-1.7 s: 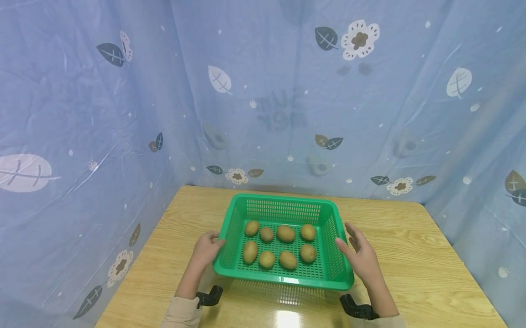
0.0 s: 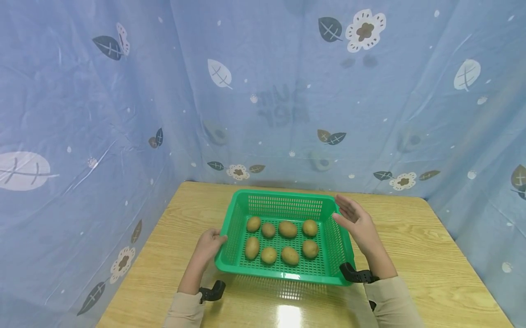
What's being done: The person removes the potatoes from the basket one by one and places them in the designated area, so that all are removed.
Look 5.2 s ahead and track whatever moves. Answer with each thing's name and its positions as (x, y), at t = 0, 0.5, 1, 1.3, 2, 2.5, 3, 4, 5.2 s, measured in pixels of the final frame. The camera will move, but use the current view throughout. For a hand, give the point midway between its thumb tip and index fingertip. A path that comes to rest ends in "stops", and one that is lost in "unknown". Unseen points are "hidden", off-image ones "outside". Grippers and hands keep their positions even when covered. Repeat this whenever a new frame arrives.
right hand: (339, 205) (329, 198) (319, 196) (313, 200) (309, 210) (309, 215) (309, 217) (312, 223) (311, 227)

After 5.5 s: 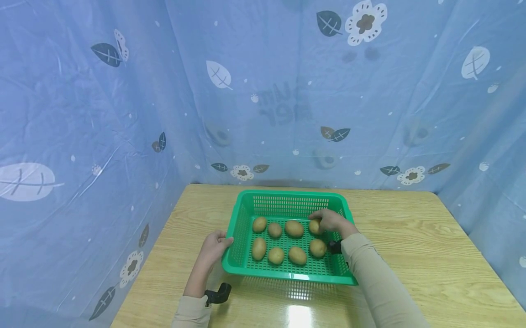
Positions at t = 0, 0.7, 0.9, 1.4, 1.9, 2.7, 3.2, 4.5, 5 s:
yellow-brown potato: (316, 227) (316, 227) (316, 227) (313, 220) (312, 215) (314, 204) (320, 195) (363, 194) (381, 206)
right hand: (316, 227) (314, 228) (314, 228) (312, 222) (310, 215) (311, 202) (319, 192) (364, 191) (382, 201)

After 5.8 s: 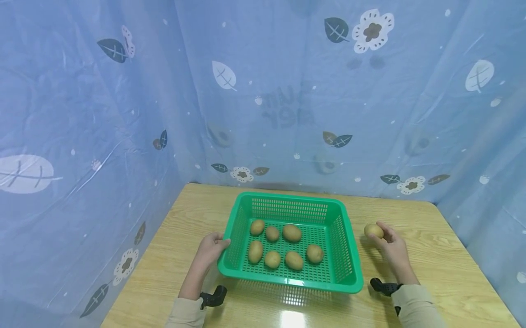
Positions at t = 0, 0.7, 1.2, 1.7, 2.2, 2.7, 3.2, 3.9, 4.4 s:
right hand: (378, 228) (371, 233) (371, 232) (371, 232) (373, 231) (379, 226) (380, 213) (367, 203) (355, 199)

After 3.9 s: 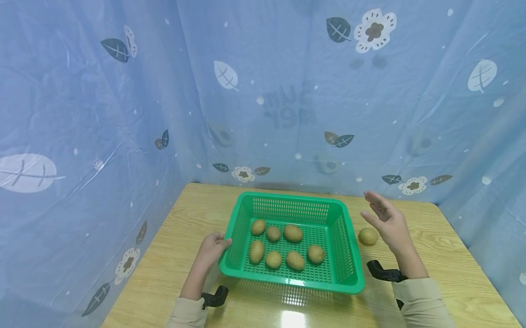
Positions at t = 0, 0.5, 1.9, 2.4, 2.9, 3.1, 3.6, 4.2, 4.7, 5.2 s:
right hand: (368, 203) (357, 199) (323, 213) (316, 229) (315, 238) (315, 243) (316, 248) (317, 253) stops

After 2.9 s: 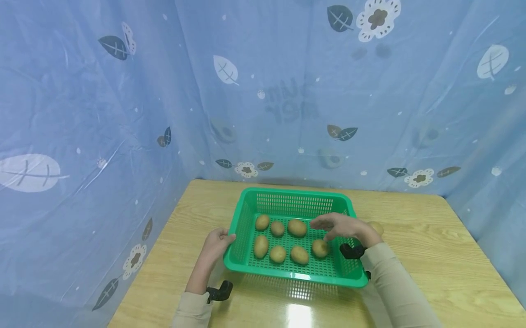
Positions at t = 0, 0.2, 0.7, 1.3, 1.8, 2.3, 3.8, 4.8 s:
yellow-brown potato: (321, 248) (321, 248) (321, 248) (320, 248) (320, 247) (319, 247) (314, 233) (318, 216)
right hand: (319, 233) (319, 238) (320, 244) (321, 248) (321, 250) (320, 249) (312, 234) (318, 214)

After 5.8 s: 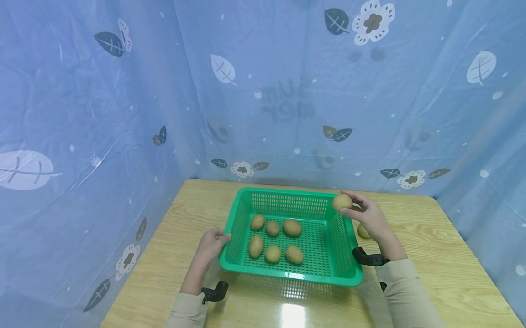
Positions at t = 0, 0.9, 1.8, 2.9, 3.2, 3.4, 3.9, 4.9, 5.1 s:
yellow-brown potato: (342, 203) (376, 211) (390, 229) (388, 231) (388, 230) (389, 230) (386, 231) (386, 231) hidden
right hand: (344, 200) (380, 207) (395, 225) (395, 227) (396, 227) (397, 227) (403, 218) (375, 194) (370, 192)

